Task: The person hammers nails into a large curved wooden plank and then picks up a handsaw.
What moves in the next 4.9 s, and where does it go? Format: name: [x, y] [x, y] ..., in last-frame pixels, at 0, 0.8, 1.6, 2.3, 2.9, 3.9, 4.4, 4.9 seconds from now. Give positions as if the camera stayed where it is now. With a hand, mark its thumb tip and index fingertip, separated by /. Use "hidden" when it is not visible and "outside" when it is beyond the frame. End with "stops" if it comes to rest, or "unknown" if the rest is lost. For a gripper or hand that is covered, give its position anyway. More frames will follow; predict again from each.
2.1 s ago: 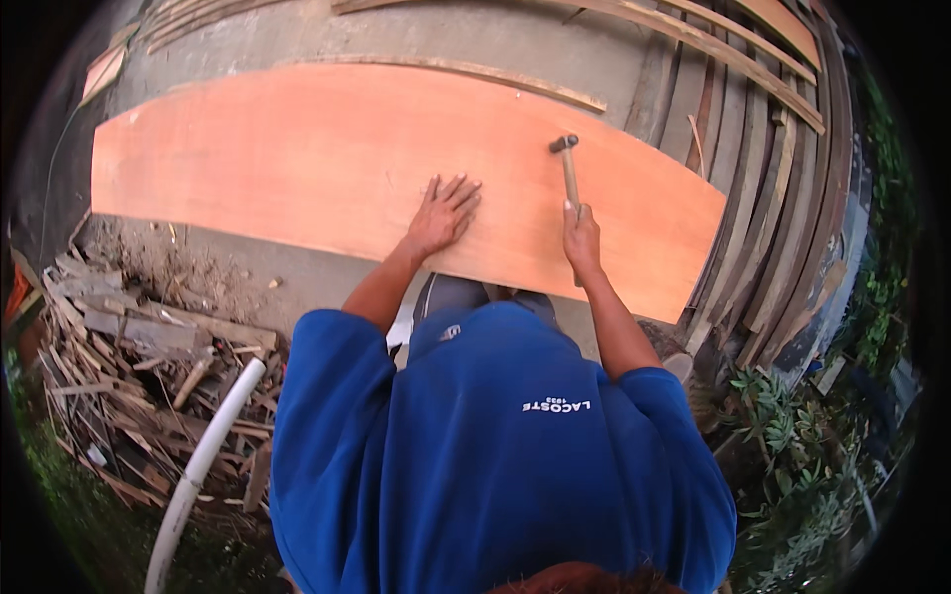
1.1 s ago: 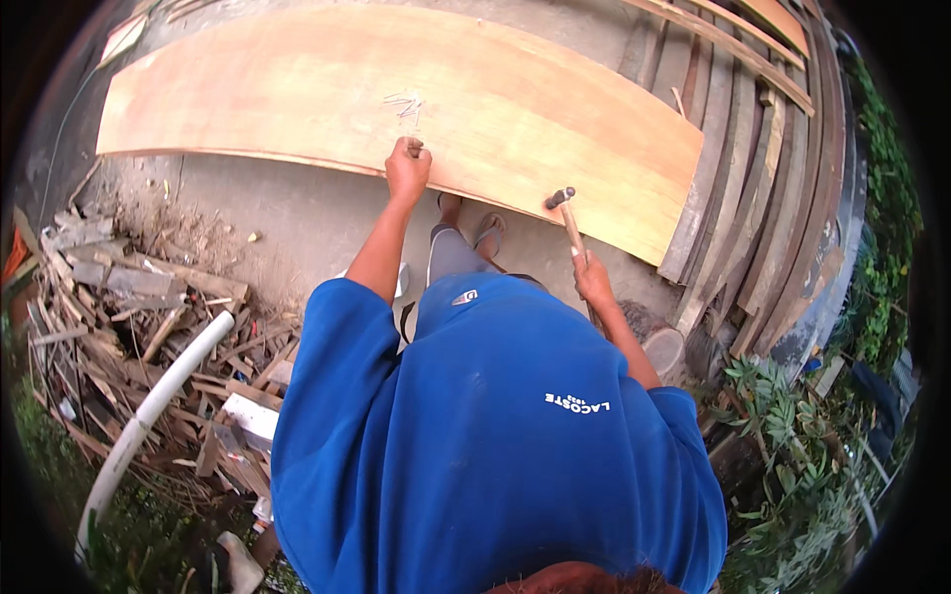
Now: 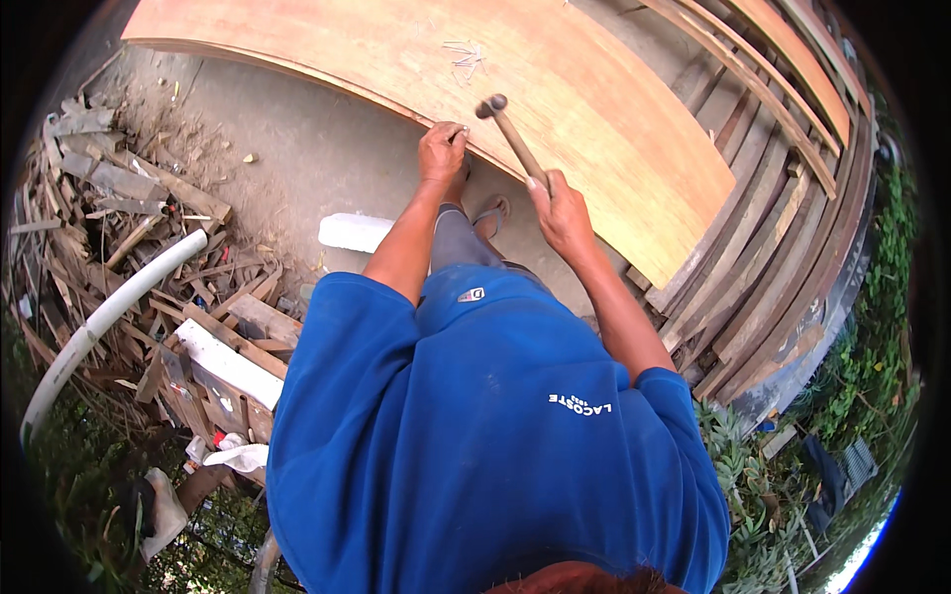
ball-peen hammer with wooden handle: [514, 141] [516, 143] [562, 183] [513, 106] outside outside [523, 89] [528, 112]
left hand: [464, 131]/[463, 128] [425, 152]/[426, 140] [448, 90]/[447, 88] outside outside outside [411, 5]/outside [432, 35]/[433, 33]
right hand: [529, 184]/[545, 189] [520, 178]/[535, 185] [564, 208]/[572, 227] [504, 128]/[504, 151] outside outside [518, 105]/[530, 128] [523, 130]/[537, 152]

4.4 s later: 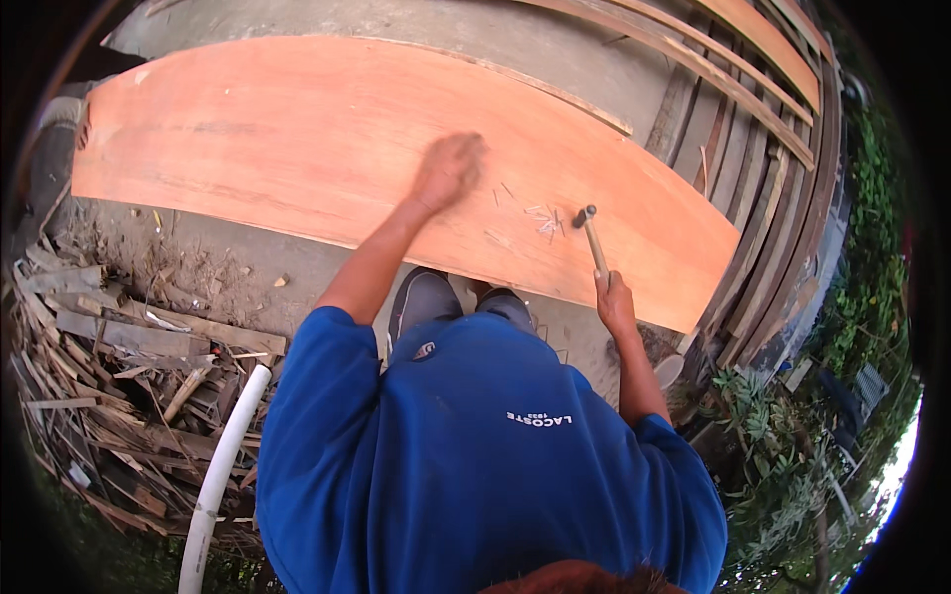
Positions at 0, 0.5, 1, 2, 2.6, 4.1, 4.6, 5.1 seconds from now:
ball-peen hammer with wooden handle: [594, 245] [594, 254] [598, 249] [327, 224] [343, 227] [473, 189] [444, 206] [469, 214]
handful of small nails: hidden [502, 178] [400, 250] [314, 222] [307, 267] hidden [442, 268] [455, 262]
left hand: [473, 162]/[479, 142] [499, 191]/[497, 186] [406, 256]/[400, 246] [315, 224]/[314, 219] [314, 269]/[304, 256] [464, 199]/[462, 189] [442, 260]/[444, 254] [444, 242]/[458, 251]
right hand: [597, 269]/[605, 281] [596, 277]/[603, 285] [598, 267]/[604, 278] [354, 257]/[374, 246] [351, 260]/[358, 245] [488, 231]/[495, 221] [481, 229]/[483, 222] [497, 252]/[500, 240]

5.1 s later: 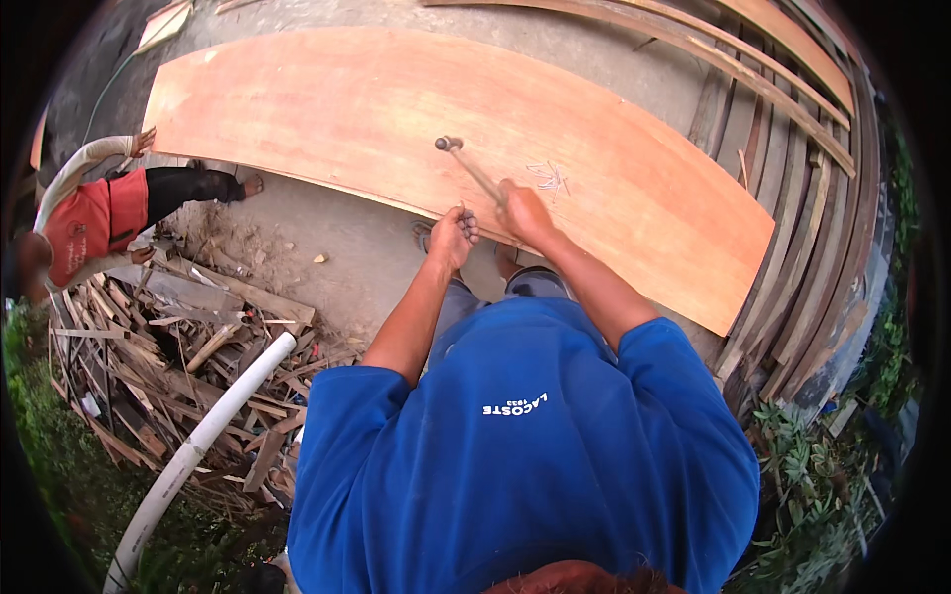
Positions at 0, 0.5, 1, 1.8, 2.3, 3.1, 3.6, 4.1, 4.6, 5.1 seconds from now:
ball-peen hammer with wooden handle: [474, 169] [495, 162] [489, 150] [496, 167] [479, 160] [393, 128] [373, 130] [369, 153] [358, 151] [246, 123]
handful of small nails: [465, 221] [462, 259] [484, 224] hidden hidden [261, 263] [251, 289] [196, 198] [195, 118] [233, 49]
left hand: [454, 200]/[469, 212] [456, 238]/[469, 247] [469, 212]/[490, 216] [512, 204]/[518, 218] [495, 216]/[497, 215] [257, 250]/[261, 250] [242, 281]/[247, 281] [192, 190]/[195, 191] [195, 113]/[202, 113] [232, 46]/[236, 44]
right hand: [500, 207]/[505, 197] [533, 171]/[530, 166] [526, 162]/[527, 156] [522, 206]/[530, 201] [490, 197]/[502, 193] [393, 143]/[401, 138] [371, 135]/[377, 139] [355, 173]/[376, 148] [345, 163]/[364, 155] [240, 134]/[244, 139]

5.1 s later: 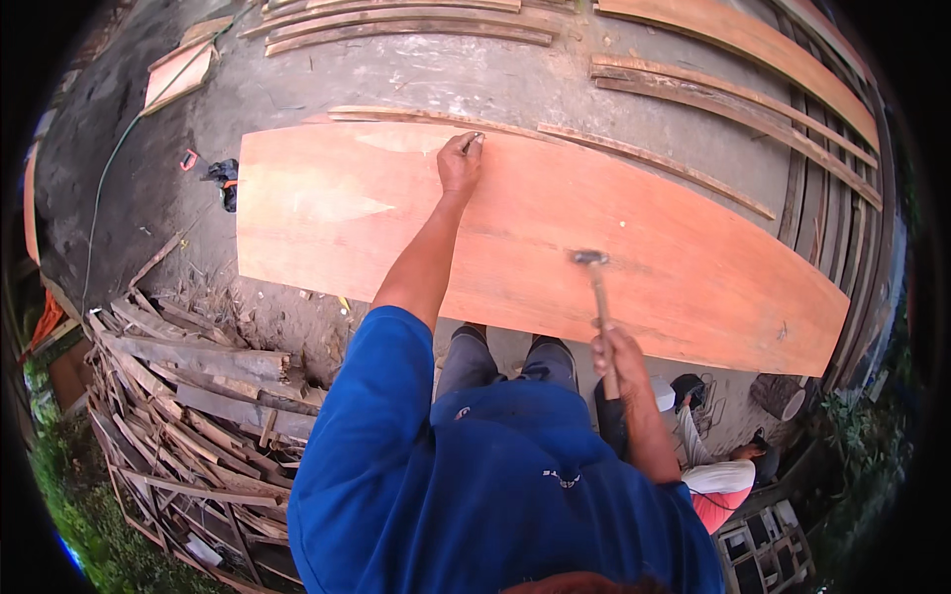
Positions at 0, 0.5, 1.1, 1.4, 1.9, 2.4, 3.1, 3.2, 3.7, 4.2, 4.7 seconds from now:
ball-peen hammer with wooden handle: [600, 301] [547, 214] [516, 172] [550, 186] [531, 287] [520, 290] [511, 298] [515, 300] [495, 303] [482, 306] [513, 294]
handful of small nails: [475, 141] [481, 145] [442, 166] [454, 286] [530, 329] [533, 340] [470, 327] [452, 313] [448, 305] [446, 308] [473, 382]
left hand: [478, 136]/[476, 133] [484, 143]/[482, 140] [451, 167]/[448, 156] [452, 271]/[459, 263] [528, 331]/[518, 298] [534, 352]/[521, 320] [474, 325]/[477, 319] [455, 314]/[456, 308] [451, 306]/[448, 300] [449, 312]/[442, 303] [467, 374]/[465, 368]
right hand: [612, 324]/[599, 323] [546, 262]/[558, 261] [529, 205]/[543, 204] [546, 230]/[561, 236] [537, 337]/[543, 329] [534, 339]/[538, 329] [519, 330]/[533, 329] [528, 329]/[543, 329] [524, 337]/[537, 324] [508, 340]/[519, 327] [534, 322]/[549, 312]

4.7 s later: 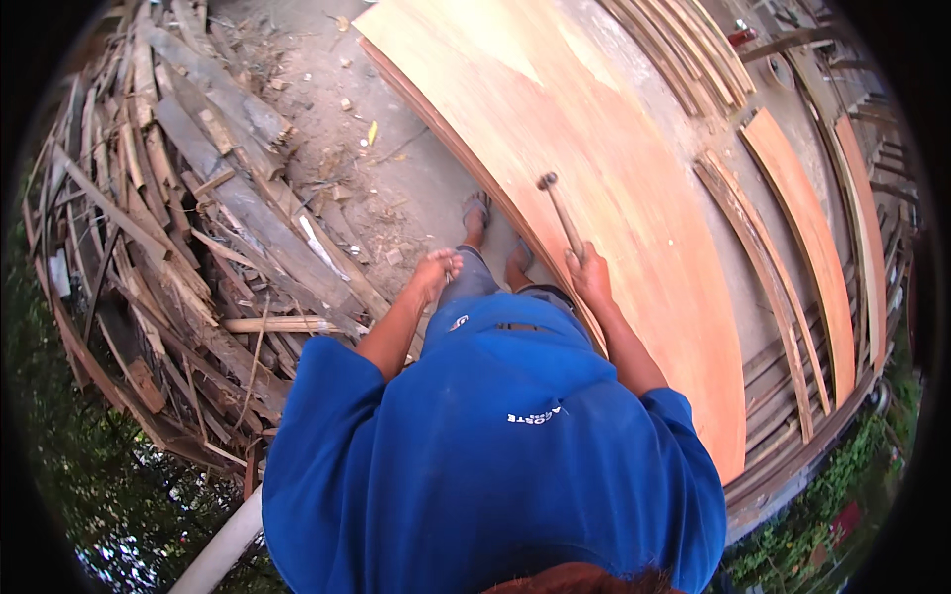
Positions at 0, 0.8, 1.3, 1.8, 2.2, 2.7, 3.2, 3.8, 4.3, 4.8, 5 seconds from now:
ball-peen hammer with wooden handle: [563, 215] [549, 182] [557, 175] [554, 176] [550, 173] [513, 167] [425, 32] outside outside outside outside
handful of small nails: [450, 267] [391, 218] [336, 190] [312, 137] [344, 66] outside outside outside outside outside outside
left hand: [451, 257]/[453, 251] [391, 206]/[398, 201] [338, 183]/[345, 184] [319, 127]/[325, 130] [313, 83]/[320, 83] outside outside outside outside outside outside
right hand: [563, 249]/[576, 253] [561, 210]/[578, 213] [562, 197]/[572, 215] [555, 197]/[553, 212] [543, 196]/[544, 207] [489, 175]/[484, 187] [397, 43]/[402, 52] outside outside outside/[474, 2] [441, 7]/[446, 15]

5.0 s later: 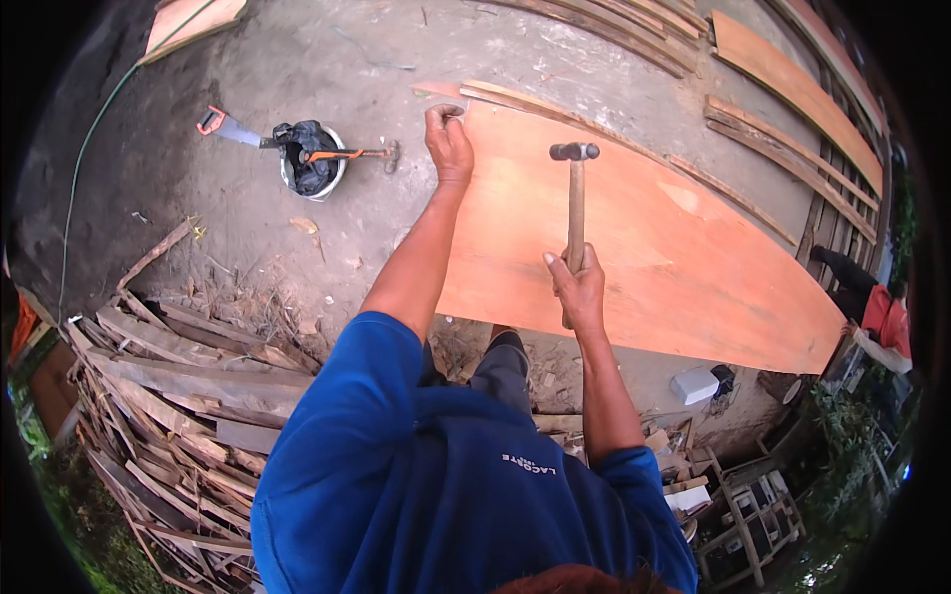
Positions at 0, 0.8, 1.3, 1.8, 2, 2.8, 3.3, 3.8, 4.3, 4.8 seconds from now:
ball-peen hammer with wooden handle: [575, 205] [537, 290] [509, 295] [512, 316] [494, 322] [494, 306] [516, 293] [600, 324] [575, 340] [574, 398]
handful of small nails: [452, 114] [523, 341] [460, 318] [446, 304] [447, 304] [453, 305] hidden hidden hidden hidden
left hand: [455, 123]/[458, 115] [524, 334]/[525, 323] [470, 317]/[473, 310] [448, 303]/[447, 294] [448, 305]/[447, 296] [453, 304]/[450, 295] [451, 317]/[440, 297] [452, 307]/[428, 270] [444, 300]/[432, 270] [447, 280]/[440, 250]
right hand: [551, 255]/[565, 263] [526, 346]/[535, 337] [514, 338]/[528, 334] [531, 356]/[548, 352] [522, 362]/[540, 356] [524, 340]/[538, 330] [543, 332]/[561, 325] [603, 358]/[615, 355] [563, 375]/[570, 375] [549, 420]/[543, 421]

